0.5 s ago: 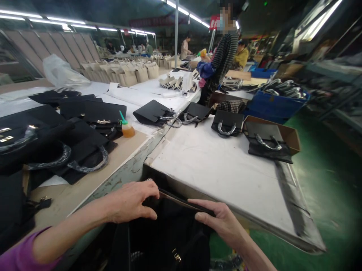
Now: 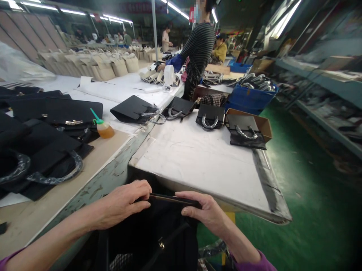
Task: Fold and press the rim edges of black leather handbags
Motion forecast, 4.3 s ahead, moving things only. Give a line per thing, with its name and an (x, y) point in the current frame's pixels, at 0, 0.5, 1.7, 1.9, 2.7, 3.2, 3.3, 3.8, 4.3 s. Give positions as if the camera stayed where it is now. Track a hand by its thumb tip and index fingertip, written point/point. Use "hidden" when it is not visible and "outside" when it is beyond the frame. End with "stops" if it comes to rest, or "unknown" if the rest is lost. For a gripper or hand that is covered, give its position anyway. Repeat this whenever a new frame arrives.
black leather handbag: (156, 237) (154, 235) (153, 239) (152, 242) (150, 244) (135, 255) (125, 258) (123, 254) (124, 252)
left hand: (148, 203)/(144, 208) (145, 200)/(138, 206) (144, 202)/(136, 211) (143, 204)/(134, 212) (138, 208)/(129, 217) (140, 211)/(131, 218) (137, 214)/(128, 220) (116, 209)/(109, 218) (117, 207)/(111, 218)
right hand: (181, 211)/(175, 196) (178, 201)/(181, 205) (178, 206)/(175, 202) (183, 213)/(177, 210) (180, 204)/(177, 210) (157, 210)/(152, 202) (146, 214)/(144, 209) (143, 212)/(131, 208) (143, 210)/(128, 204)

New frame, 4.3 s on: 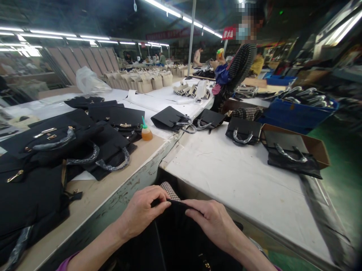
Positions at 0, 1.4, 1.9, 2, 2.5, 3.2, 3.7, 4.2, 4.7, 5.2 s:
black leather handbag: (175, 242) (171, 240) (172, 239) (172, 239) (172, 243) (167, 247) (169, 248) stops
left hand: (168, 201)/(163, 209) (158, 207)/(158, 203) (159, 203)/(162, 202) (159, 202)/(162, 203) (159, 204)/(161, 207) (152, 208)/(158, 207) (153, 208)/(156, 211) (158, 206)/(156, 210) (156, 207)/(160, 210) (160, 206)/(156, 210)
right hand: (188, 210)/(175, 201) (174, 201)/(168, 203) (175, 200)/(171, 202) (175, 200)/(171, 201) (171, 204)/(163, 199) (167, 207)/(164, 209) (166, 207)/(165, 211) (168, 206)/(167, 207) (169, 206)/(166, 204) (167, 207)/(166, 202)

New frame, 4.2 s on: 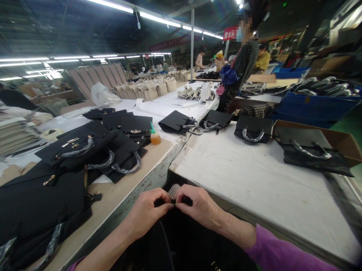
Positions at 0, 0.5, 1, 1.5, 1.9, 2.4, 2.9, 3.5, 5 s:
black leather handbag: (184, 244) (184, 244) (185, 243) (180, 241) (181, 243) (181, 247) (178, 250) (182, 248) (198, 244)
left hand: (171, 204)/(169, 208) (169, 205)/(172, 208) (172, 204)/(169, 208) (168, 208)/(165, 201) (163, 215)/(166, 211) (163, 216)/(167, 213) (162, 218)/(164, 214) (162, 211)/(162, 220) (173, 208)/(171, 212)
right hand: (180, 204)/(179, 205) (180, 204)/(178, 203) (179, 205)/(178, 201) (176, 207)/(172, 208) (177, 210)/(173, 212) (174, 214)/(170, 213) (166, 218)/(173, 223) (174, 210)/(178, 219) (188, 209)/(188, 213)

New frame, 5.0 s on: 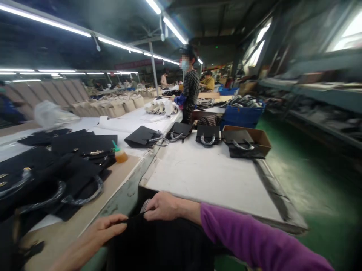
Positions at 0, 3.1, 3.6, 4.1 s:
left hand: (132, 220)/(134, 225) (190, 225)/(187, 228) (187, 223)/(186, 228) (183, 185)/(185, 183)

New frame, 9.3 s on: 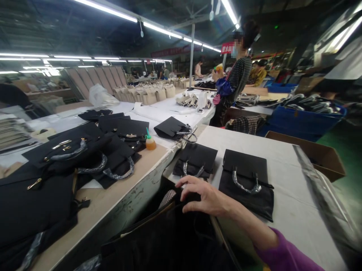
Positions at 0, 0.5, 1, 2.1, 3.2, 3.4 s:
black leather handbag: (170, 241) (160, 235) (144, 242) (144, 246) (144, 251) (142, 254)
right hand: (184, 211)/(184, 202) (175, 200)/(180, 199) (169, 195)/(176, 197) (166, 199)/(169, 200) (163, 203)/(168, 202) (160, 200)/(168, 200)

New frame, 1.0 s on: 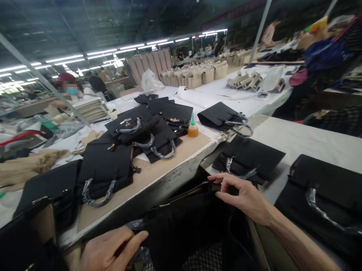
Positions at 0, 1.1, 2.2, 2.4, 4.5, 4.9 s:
black leather handbag: (189, 230) (188, 233) (188, 237) (186, 239) (184, 234) (175, 231)
left hand: (142, 232)/(137, 237) (153, 217)/(156, 211) (153, 224)/(149, 213) (153, 222)/(151, 218) unknown
right hand: (217, 193)/(227, 198) (214, 196)/(215, 198) (210, 200)/(214, 199) (208, 195)/(214, 197) (197, 189)/(204, 190) (194, 189)/(199, 184)

